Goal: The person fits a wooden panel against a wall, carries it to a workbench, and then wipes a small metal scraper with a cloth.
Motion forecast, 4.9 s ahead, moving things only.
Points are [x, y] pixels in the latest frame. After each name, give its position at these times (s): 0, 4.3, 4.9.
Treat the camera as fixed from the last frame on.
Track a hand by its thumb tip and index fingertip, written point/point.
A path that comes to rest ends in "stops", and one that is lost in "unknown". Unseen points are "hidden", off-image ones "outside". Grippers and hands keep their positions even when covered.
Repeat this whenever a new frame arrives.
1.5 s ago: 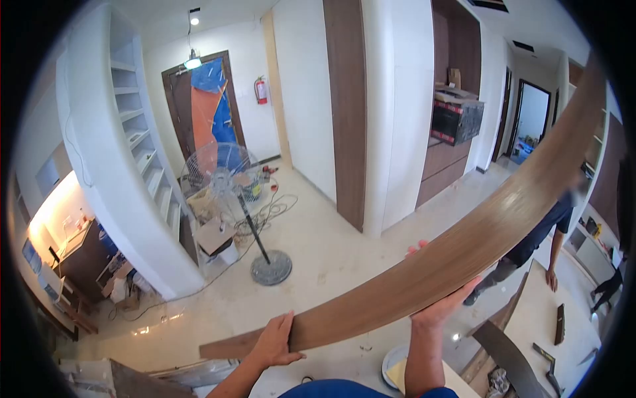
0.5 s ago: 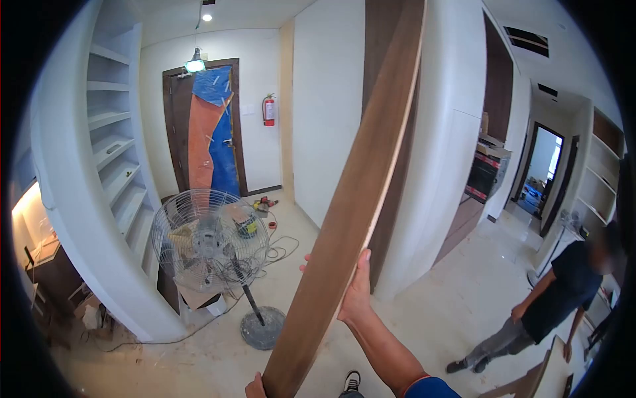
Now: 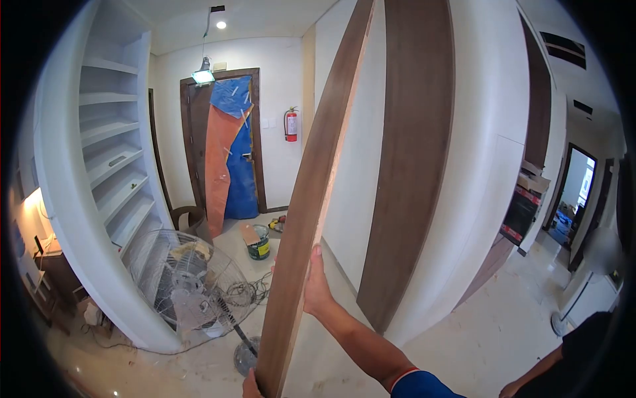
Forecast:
long brown wooden panel: [310, 204] [368, 112] [364, 170]
left hand: outside/[256, 371] [346, 228]/[337, 209] [358, 220]/[348, 202]
right hand: [321, 246]/[283, 250] [360, 153]/[349, 154] [371, 149]/[360, 151]

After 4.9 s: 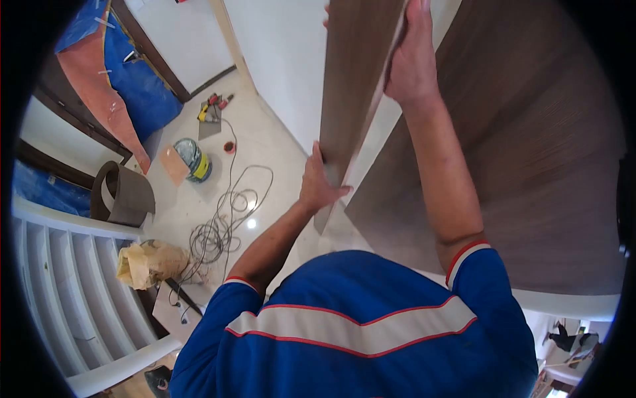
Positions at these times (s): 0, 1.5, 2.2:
long brown wooden panel: [360, 60] [377, 39] [416, 19]
left hand: [348, 187]/[313, 141] [358, 140]/[333, 99] [330, 53]/[329, 12]
right hand: outside outside/[385, 3] [336, 129]/[365, 127]

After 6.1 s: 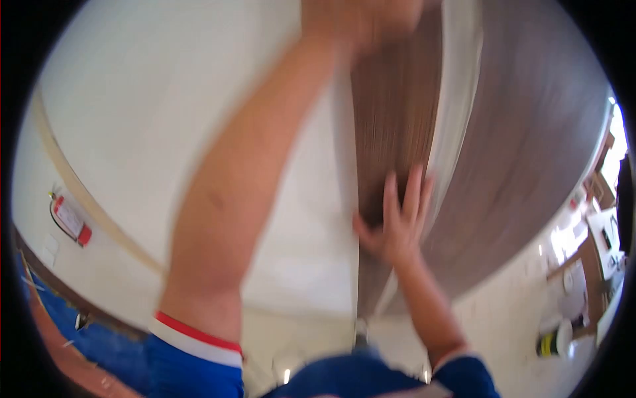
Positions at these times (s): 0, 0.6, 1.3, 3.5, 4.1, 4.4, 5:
long brown wooden panel: hidden outside [391, 99] hidden [375, 219] [376, 189] [376, 189]

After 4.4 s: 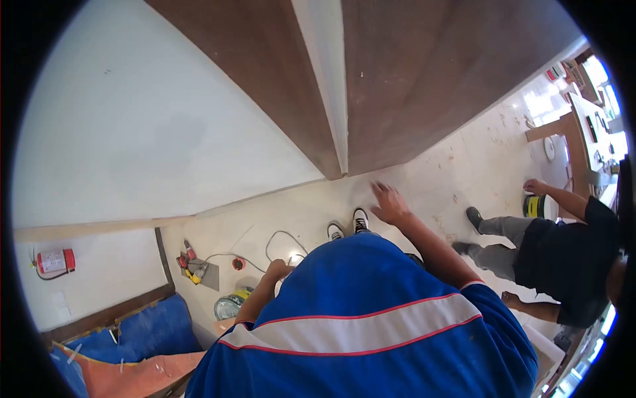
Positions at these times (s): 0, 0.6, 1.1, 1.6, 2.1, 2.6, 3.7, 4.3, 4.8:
left hand: [288, 272]/[284, 271] [391, 261]/[386, 254] [418, 278]/[414, 275] [434, 297]/[430, 290] [438, 296]/[435, 291] [535, 238]/[542, 235] [462, 218]/[456, 215] [547, 173]/[544, 170] [565, 240]/[563, 236]
right hand: [373, 207]/[373, 188] [422, 229]/[399, 229] [447, 254]/[429, 255] [465, 279]/[448, 278] [460, 276]/[441, 274] [473, 259]/[469, 258] [526, 274]/[526, 274] [515, 299]/[512, 303] [548, 295]/[546, 296]

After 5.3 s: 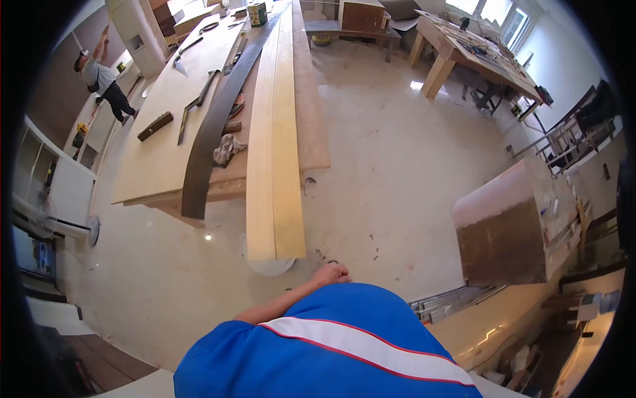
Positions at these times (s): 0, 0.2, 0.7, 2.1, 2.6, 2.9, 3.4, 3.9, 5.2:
left hand: [349, 279]/[345, 277] [379, 223]/[372, 221] [323, 205]/[330, 212] [319, 157]/[319, 172] [327, 84]/[322, 90] [333, 78]/[327, 84] [305, 39]/[302, 40] [291, 43]/[288, 47] [212, 94]/[218, 93]
right hand: [398, 324]/[399, 327] [422, 296]/[421, 300] [449, 214]/[450, 217] [385, 102]/[389, 105] [393, 92]/[395, 94] [391, 91]/[393, 93] [370, 57]/[373, 60] [319, 31]/[320, 36] [272, 39]/[271, 43]

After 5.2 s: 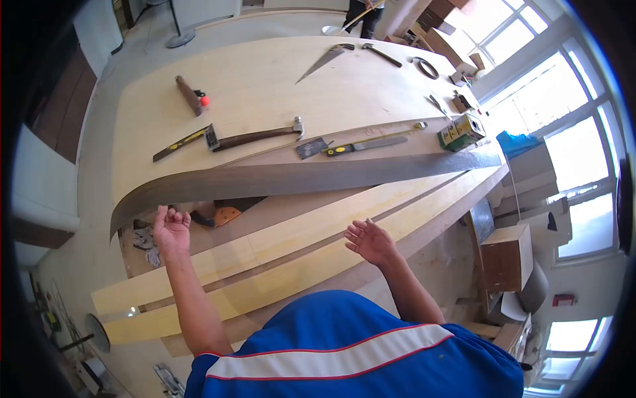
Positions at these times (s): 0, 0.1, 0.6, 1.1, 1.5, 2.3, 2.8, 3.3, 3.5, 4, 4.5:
dark flexible laminate strip: [303, 177] [304, 173] [326, 167] [352, 177] [378, 165] [460, 85] [480, 97] [556, 92] [555, 174] [557, 181] [513, 101]
left hand: [157, 207]/[164, 214] [163, 199]/[170, 207] [148, 205]/[155, 198] [123, 360]/[117, 281] [89, 364]/[78, 285] outside/[138, 378] outside/[151, 343] [503, 309]/[426, 196] [540, 193]/[499, 144] [537, 159]/[513, 132] [475, 134]/[449, 99]
right hand: [370, 221]/[357, 224] [369, 214]/[358, 217] [406, 210]/[388, 210] [466, 202]/[459, 170] [497, 204]/[494, 170] [580, 194]/[583, 170] [612, 236]/[613, 211] [602, 293]/[607, 279] [594, 305]/[598, 295] [596, 293]/[601, 282] [601, 233]/[600, 216]

